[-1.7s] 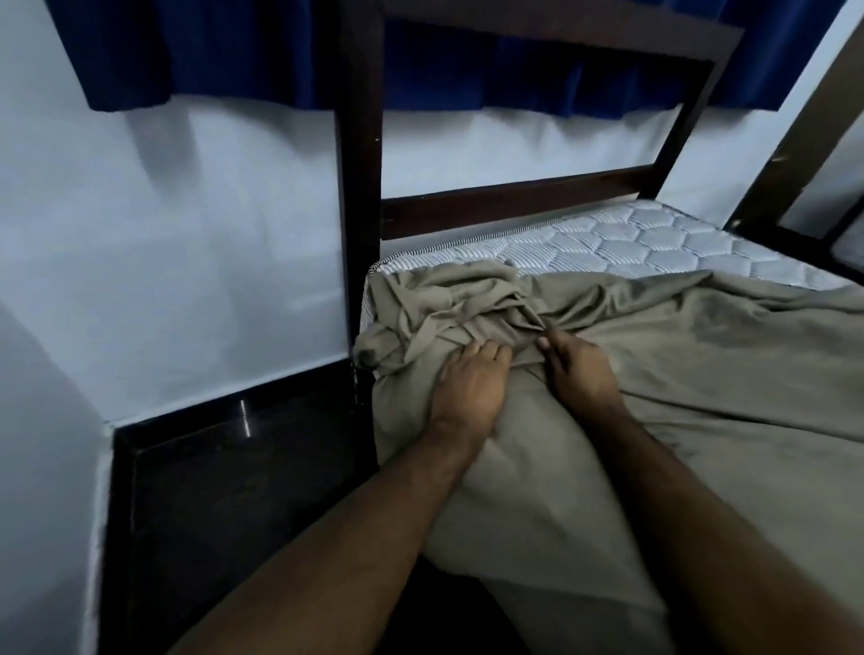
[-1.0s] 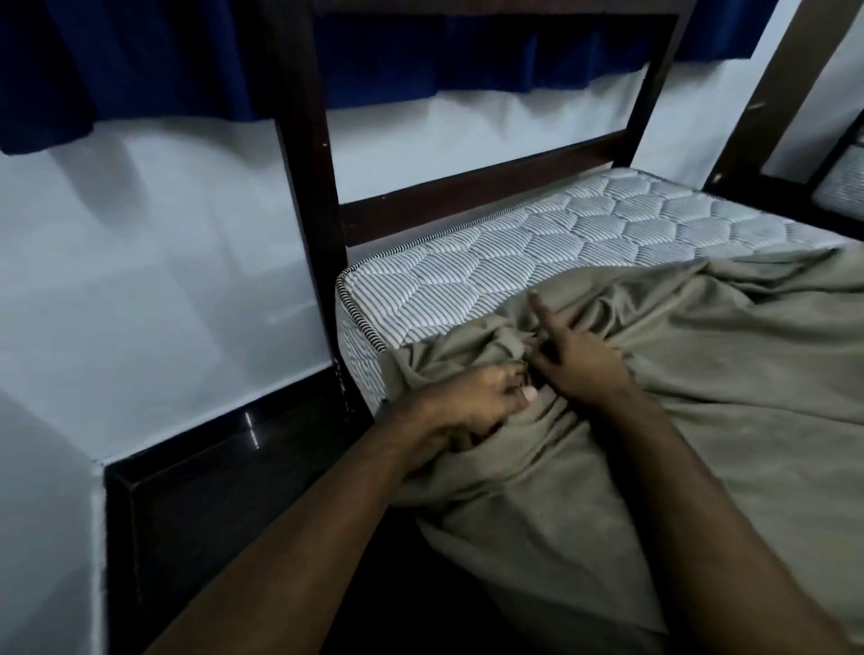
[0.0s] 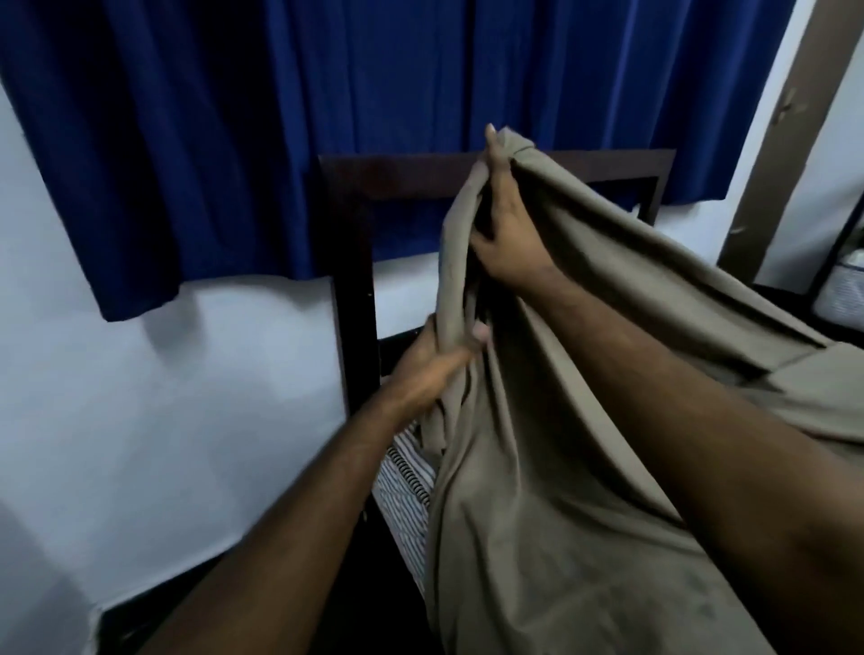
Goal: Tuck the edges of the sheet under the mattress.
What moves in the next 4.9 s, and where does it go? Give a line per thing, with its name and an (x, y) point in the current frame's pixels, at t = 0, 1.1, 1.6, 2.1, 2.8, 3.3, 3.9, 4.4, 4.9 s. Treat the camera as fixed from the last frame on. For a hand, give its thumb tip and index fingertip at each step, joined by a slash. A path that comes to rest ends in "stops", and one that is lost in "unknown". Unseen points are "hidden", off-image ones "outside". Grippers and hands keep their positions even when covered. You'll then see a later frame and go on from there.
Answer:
olive green bed sheet: (581, 432) (478, 439) (490, 450) (533, 427) (487, 463) (503, 447) (523, 425) (551, 430) (545, 420)
left hand: (487, 330)/(466, 325) (295, 350)/(282, 338) (327, 387)/(334, 366) (363, 431)/(362, 420) (353, 478)/(347, 474) unknown
right hand: (465, 221)/(494, 138) (480, 306)/(480, 307) (431, 344)/(436, 307) (443, 368)/(451, 372) (427, 368)/(438, 368) unknown

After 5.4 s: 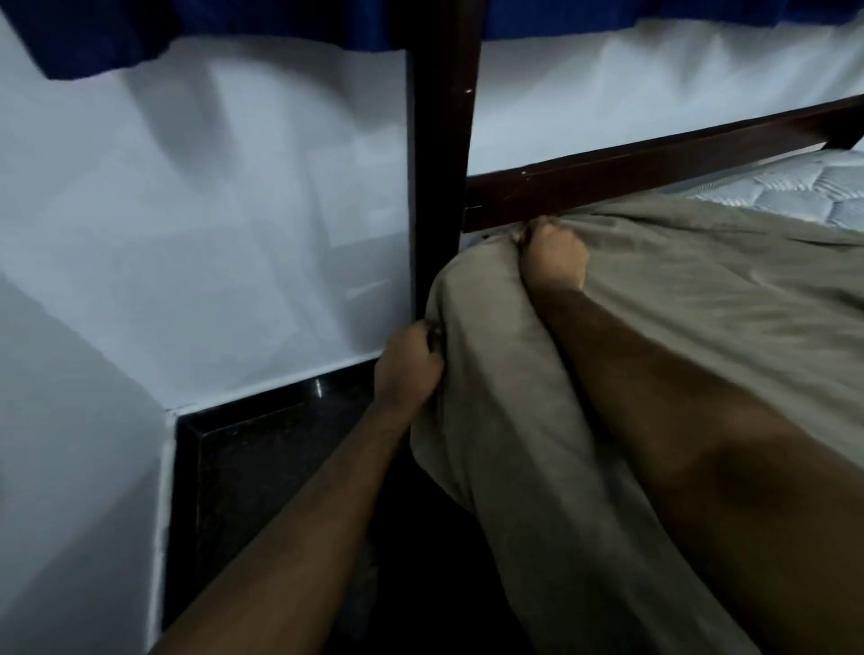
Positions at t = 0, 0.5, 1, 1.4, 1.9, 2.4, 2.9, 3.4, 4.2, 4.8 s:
olive green bed sheet: (661, 331) (719, 373) (701, 379) (662, 414) (636, 432) (641, 446) (644, 466) (669, 527) (632, 397) (583, 324)
left hand: (440, 337)/(436, 345) (453, 341)/(438, 338) (426, 344)/(419, 341) (454, 442)/(451, 399) (447, 437)/(438, 432) (447, 435)/(443, 429) (453, 446)/(443, 447) (470, 469)/(460, 462) (438, 400)/(435, 380) (435, 383)/(436, 370)
right hand: (528, 229)/(538, 233) (499, 298)/(525, 288) (499, 266)/(515, 258) (469, 384)/(480, 340) (435, 501)/(459, 456) (452, 481)/(477, 438) (505, 454)/(545, 444) (477, 556)/(526, 538) (428, 404)/(424, 383) (432, 320)/(437, 286)

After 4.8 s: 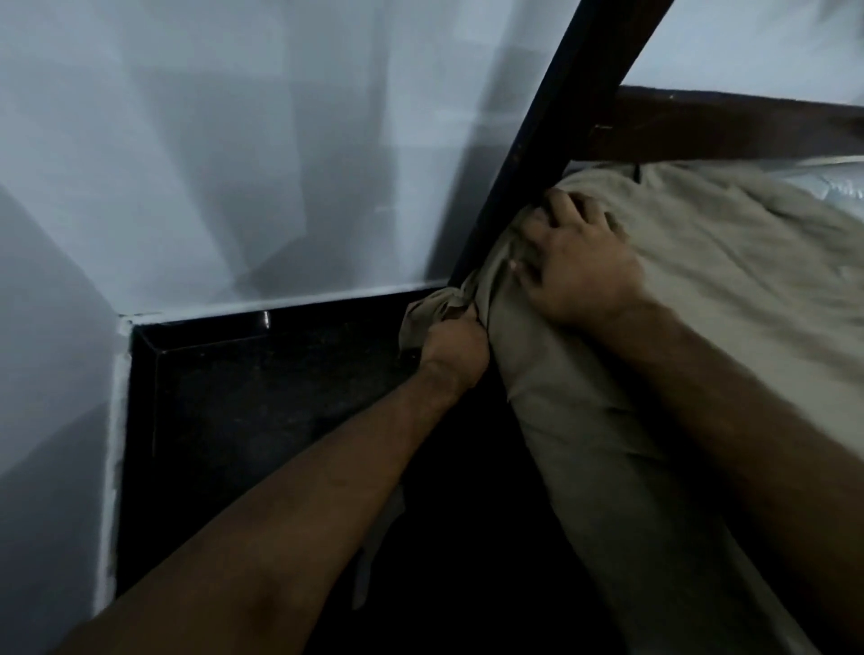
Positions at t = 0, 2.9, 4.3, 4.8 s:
olive green bed sheet: (689, 297) (667, 367) hidden (737, 397)
left hand: (476, 334)/(472, 320) (416, 326)/(446, 308) unknown
right hand: (518, 261)/(526, 221) (447, 369)/(461, 320) unknown

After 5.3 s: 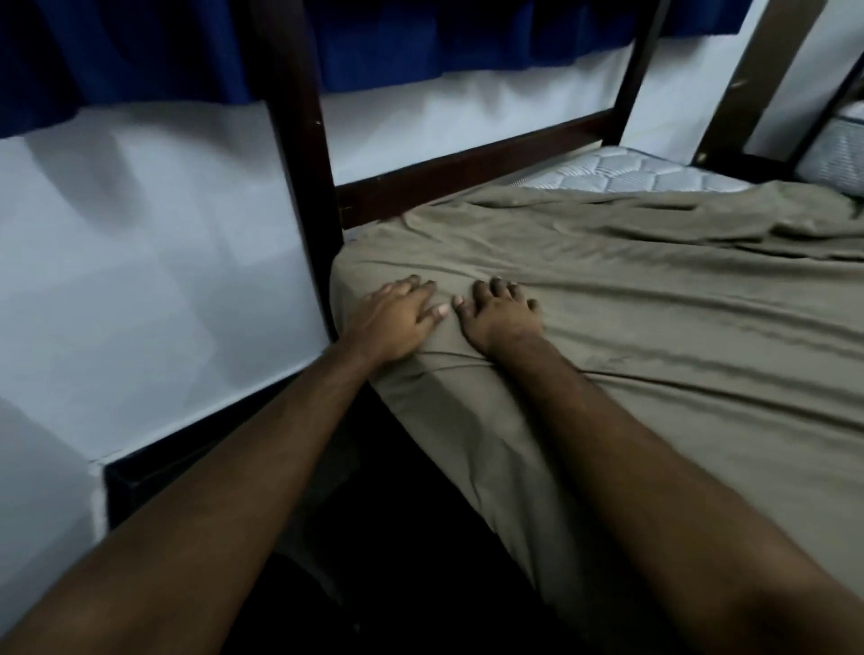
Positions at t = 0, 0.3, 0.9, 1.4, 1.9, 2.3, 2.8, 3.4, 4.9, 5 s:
olive green bed sheet: (635, 338) (632, 330) (609, 318) (650, 344) (686, 350) (686, 350) (686, 350) (686, 350) hidden hidden
left hand: (441, 305)/(427, 287) (414, 295)/(386, 284) (410, 263)/(404, 261) (498, 300)/(500, 284) (560, 344)/(550, 309) (566, 352)/(548, 317) (576, 339)/(544, 314) unknown
right hand: (459, 298)/(478, 289) (456, 298)/(462, 296) (461, 268)/(468, 261) (496, 301)/(500, 286) (573, 334)/(606, 310) (581, 340)/(612, 314) (586, 337)/(614, 316) unknown

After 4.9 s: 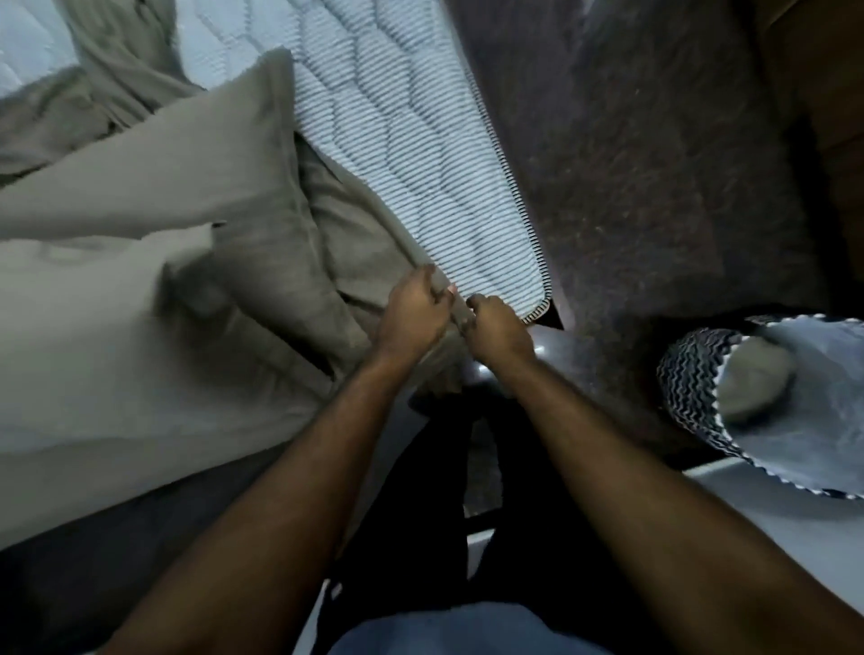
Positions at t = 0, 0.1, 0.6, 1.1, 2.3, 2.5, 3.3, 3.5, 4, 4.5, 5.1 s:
olive green bed sheet: (344, 270) (359, 268) (404, 267) (445, 255) (436, 265) (434, 263) (423, 262) (428, 258) (436, 245) (432, 264) (429, 253)
left hand: (449, 287)/(432, 279) (458, 285)/(441, 293) (527, 261)/(509, 294) (564, 274)/(562, 287) (515, 336)/(540, 315) (513, 355)/(520, 335) (504, 339)/(525, 319) (507, 336)/(526, 318) (514, 328)/(527, 312) (510, 347)/(530, 325) (479, 358)/(479, 338)
right hand: (470, 320)/(470, 314) (469, 329)/(474, 316) (521, 319)/(519, 312) (558, 316)/(561, 318) (551, 359)/(549, 354) (527, 361)/(543, 349) (535, 350)/(536, 343) (540, 340)/(539, 335) (530, 320)/(543, 321) (493, 363)/(501, 356) (504, 344)/(504, 316)

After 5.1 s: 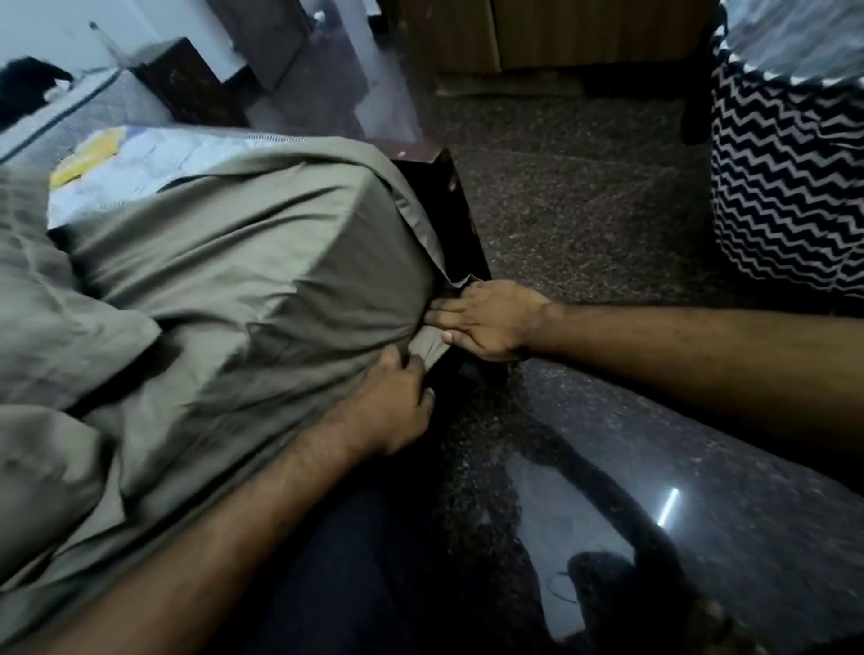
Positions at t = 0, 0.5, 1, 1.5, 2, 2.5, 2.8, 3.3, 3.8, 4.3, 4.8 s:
olive green bed sheet: (270, 311) (254, 323) (266, 311) (263, 314) (254, 298) (240, 274) (205, 279) stops
left hand: (427, 390)/(412, 368) (418, 370)/(413, 325) (406, 358)/(401, 338) (423, 358)/(432, 341) (415, 278)/(413, 227) (427, 234)/(424, 238) (394, 142)/(381, 108) (392, 146)/(390, 130) (391, 179)/(388, 163) outside outside
right hand: (439, 332)/(420, 309) (439, 342)/(436, 314) (418, 329)/(435, 321) (463, 305)/(437, 256) (470, 301)/(450, 267) (446, 253)/(458, 239) (399, 140)/(416, 99) (416, 159)/(404, 143) (414, 181)/(402, 161) outside outside

